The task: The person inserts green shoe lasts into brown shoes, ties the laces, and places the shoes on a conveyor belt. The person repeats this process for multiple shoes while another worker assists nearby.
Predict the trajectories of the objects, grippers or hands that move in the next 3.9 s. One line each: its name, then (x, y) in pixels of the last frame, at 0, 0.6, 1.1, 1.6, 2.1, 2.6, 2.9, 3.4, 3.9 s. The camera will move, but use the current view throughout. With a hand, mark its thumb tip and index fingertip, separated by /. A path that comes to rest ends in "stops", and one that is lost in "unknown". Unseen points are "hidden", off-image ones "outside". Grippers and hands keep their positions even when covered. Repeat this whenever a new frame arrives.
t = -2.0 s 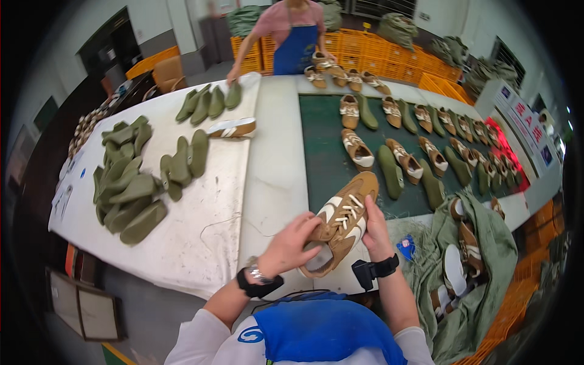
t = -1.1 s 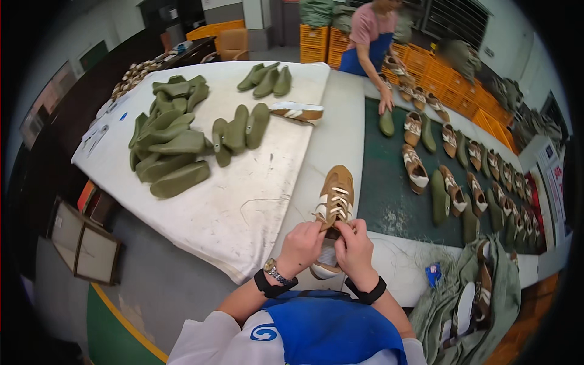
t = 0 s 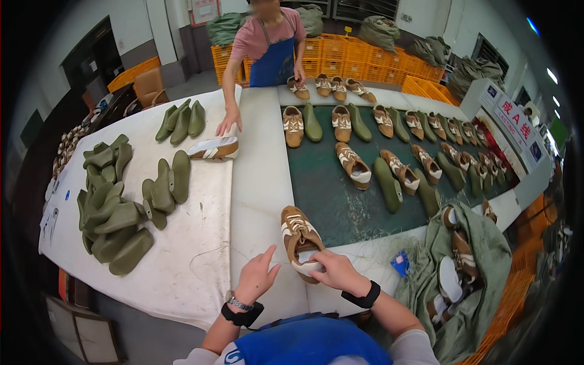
brown sneaker with white stripes: (302, 242) (309, 200) (323, 201) stops
green shoe last: (181, 176) (181, 176) (181, 176) (182, 169) (255, 233) (346, 195) (348, 196) (354, 196) (354, 196)
green shoe last: (162, 185) (162, 185) (162, 185) (168, 186) (223, 238) (231, 241) (228, 241) (237, 236) (237, 236)
green shoe last: (152, 203) (152, 203) (152, 203) (153, 190) (201, 231) (211, 232) (213, 232) (223, 256) (223, 256)
green woven sack: (456, 278) (456, 278) (456, 278) (456, 278) (456, 278) (456, 278) (456, 278) (451, 299) (448, 304)
left hand: (277, 267)/(274, 250) (217, 321)/(208, 311) (163, 209)/(152, 198) (167, 197)/(163, 202) (216, 256)/(211, 249) (223, 258)/(211, 254) (217, 256)/(206, 252) (282, 255)/(288, 233) (362, 315)/(364, 316)
right hand: (312, 272)/(312, 259) (324, 226)/(319, 211) (215, 205)/(212, 195) (180, 191)/(178, 180) (261, 248)/(264, 235) (350, 214)/(346, 201) (358, 223)/(358, 206) (398, 334)/(406, 331) (402, 346)/(402, 347)

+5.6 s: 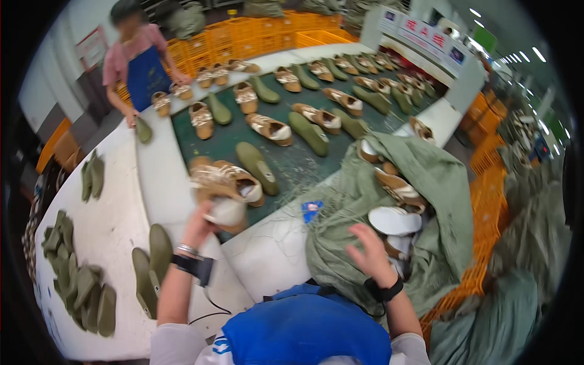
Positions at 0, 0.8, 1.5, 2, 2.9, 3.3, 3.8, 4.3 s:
brown sneaker with white stripes: (217, 193) (140, 171) stops
brown sneaker with white stripes: (399, 188) (362, 207) (207, 269) (268, 213) (257, 227) (256, 214) (231, 244) (250, 247)
left hand: (211, 203)/(220, 204) (319, 232)/(318, 204) (164, 260)/(173, 246) (244, 248)/(227, 225) (225, 232)/(226, 222) (244, 247)/(254, 239) (224, 257)/(229, 248) (165, 280)/(148, 266)
right hand: (349, 249)/(352, 231) (409, 202)/(401, 194) (316, 204)/(317, 189) (256, 241)/(255, 223) (259, 255)/(251, 254) (265, 239)/(260, 222) (247, 261)/(242, 247) (264, 287)/(265, 279)

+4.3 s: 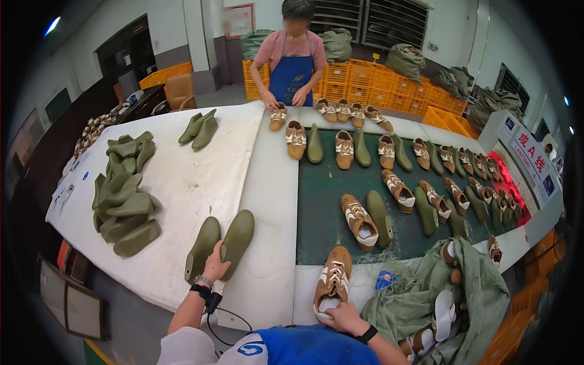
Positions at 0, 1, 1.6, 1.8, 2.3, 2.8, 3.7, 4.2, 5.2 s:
green shoe last: (236, 242) (329, 223) (329, 223) (329, 223) (331, 222) (365, 238) stops
brown sneaker with white stripes: (333, 284) (353, 262) (318, 178) (333, 175) (347, 204) stops
brown sneaker with white stripes: hidden hidden hidden hidden (387, 362) (403, 351) (376, 282) (247, 174) (244, 166)
brown sneaker with white stripes: hidden hidden hidden hidden hidden hidden (394, 351) (407, 342) (361, 276)
green woven sack: (443, 301) (443, 301) (443, 301) (443, 301) (443, 301) (443, 335) (452, 327) stops
left hand: (230, 264)/(222, 242) (318, 306)/(322, 284) (302, 206)/(295, 198) (320, 211)/(318, 195) (331, 224)/(327, 212) (342, 351)/(352, 346) (363, 293)/(367, 276) (257, 188)/(246, 176) (329, 269)/(335, 273)
right hand: (323, 322)/(326, 316) (318, 300)/(322, 287) (410, 340)/(417, 333) (402, 353)/(408, 350) (381, 364)/(387, 362) (405, 352)/(404, 353) (402, 347)/(410, 340) (404, 347)/(414, 342) (388, 311)/(391, 304)

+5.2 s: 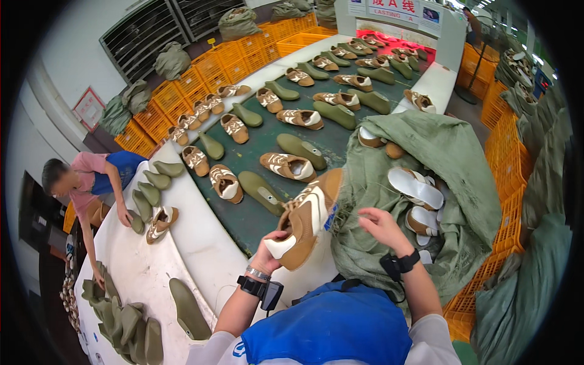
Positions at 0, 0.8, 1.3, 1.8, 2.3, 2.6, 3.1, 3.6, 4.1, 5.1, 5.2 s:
green shoe last: (189, 308) (189, 308) (189, 308) (189, 308) (189, 308) (189, 308) (189, 308) (242, 286) (274, 265) stops
brown sneaker with white stripes: (308, 217) (182, 239) stops
brown sneaker with white stripes: hidden hidden (434, 212) (362, 181) (311, 178) (290, 222) (325, 222) (329, 230) (308, 223) (316, 225) (316, 224)
pair of green shoe lasts: hidden hidden hidden hidden hidden hidden (151, 287) (151, 287) (149, 285) (215, 303) (215, 302)
left hand: (281, 233)/(288, 232) (313, 240)/(313, 233) (336, 243)/(337, 231) (338, 223)/(327, 181) (306, 232)/(281, 211) (276, 242)/(295, 237) (248, 268)/(228, 262) (251, 296)/(238, 285) (174, 289)/(156, 288) (231, 317)/(211, 314) (230, 311)/(211, 306)
right hand: (361, 223)/(359, 215) (433, 257)/(440, 239) (438, 203)/(443, 202) (391, 165)/(385, 157) (387, 190)/(382, 185) (401, 211)/(398, 211) (347, 215)/(327, 201) (350, 227)/(328, 213) (344, 226)/(321, 214) (331, 225)/(321, 207) (331, 225)/(321, 207)

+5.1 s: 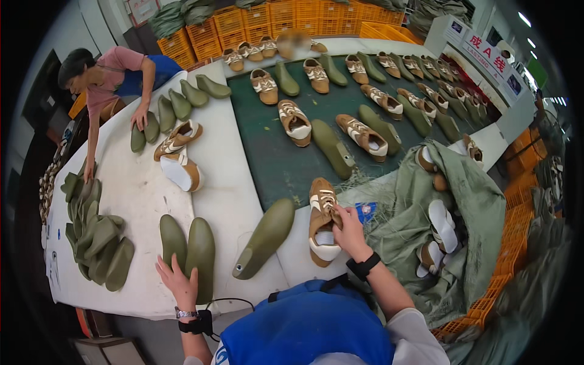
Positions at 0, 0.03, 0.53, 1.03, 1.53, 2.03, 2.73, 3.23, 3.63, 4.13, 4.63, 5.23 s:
brown sneaker with white stripes: (323, 221) (323, 220) (333, 231) (329, 232) (321, 223) (302, 233) (290, 229) stops
pair of green shoe lasts: (188, 253) (188, 253) (170, 236) stops
green woven sack: (429, 228) (429, 228) (429, 228) (429, 228) (429, 228) (429, 228) (427, 246) (456, 236) (426, 246) (444, 238) (444, 235) (458, 236)
left hand: (197, 271)/(179, 261) (200, 266)/(183, 254) (327, 231)/(327, 215) (309, 234)/(309, 212) (314, 243)/(324, 242) (289, 239)/(296, 235) (361, 290)/(374, 290) (486, 213)/(489, 208) (373, 275)/(379, 268) (438, 232)/(441, 232) (460, 221)/(460, 218) (462, 212)/(465, 197)
right hand: (335, 226)/(335, 205) (335, 225)/(335, 204) (346, 237)/(341, 225) (336, 254)/(331, 254) (352, 231)/(361, 211) (399, 272)/(399, 271) (372, 320)/(377, 310) (516, 251)/(520, 241) (401, 307)/(405, 303) (439, 318)/(459, 313) (391, 266)/(381, 264) (501, 286)/(505, 282)

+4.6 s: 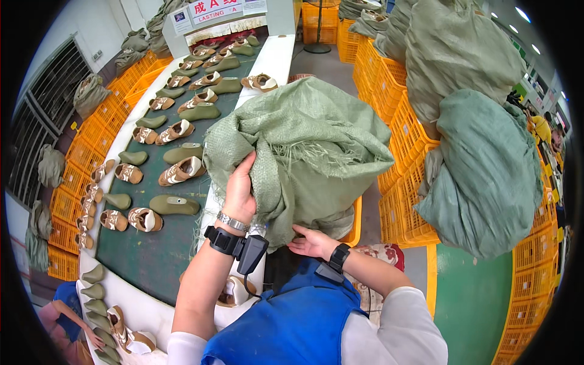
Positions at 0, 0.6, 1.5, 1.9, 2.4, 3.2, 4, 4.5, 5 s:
green woven sack: (299, 155) (294, 150) (290, 191) (233, 180) stops
brown sneaker with white stripes: hidden hidden (290, 233) (279, 226) (254, 239) (226, 256) (159, 301) (124, 341) (124, 341)
brown sneaker with white stripes: hidden hidden (319, 210) (319, 210) (312, 206) (302, 216) (184, 289) (218, 258) (212, 255)
left hand: (256, 152)/(262, 147) (237, 152)/(232, 138) (292, 275)/(291, 253) (269, 233)/(270, 240) (222, 230)/(228, 222) (181, 249)/(183, 243) (163, 309)/(166, 302) (150, 333)/(150, 349) (133, 324)/(138, 341)
right hand: (292, 226)/(289, 232) (357, 128)/(353, 121) (391, 240)/(397, 241) (302, 244)/(293, 232) (325, 216)/(327, 197) (328, 220)/(326, 207) (201, 293)/(186, 290) (257, 261)/(234, 242) (260, 264)/(237, 242)

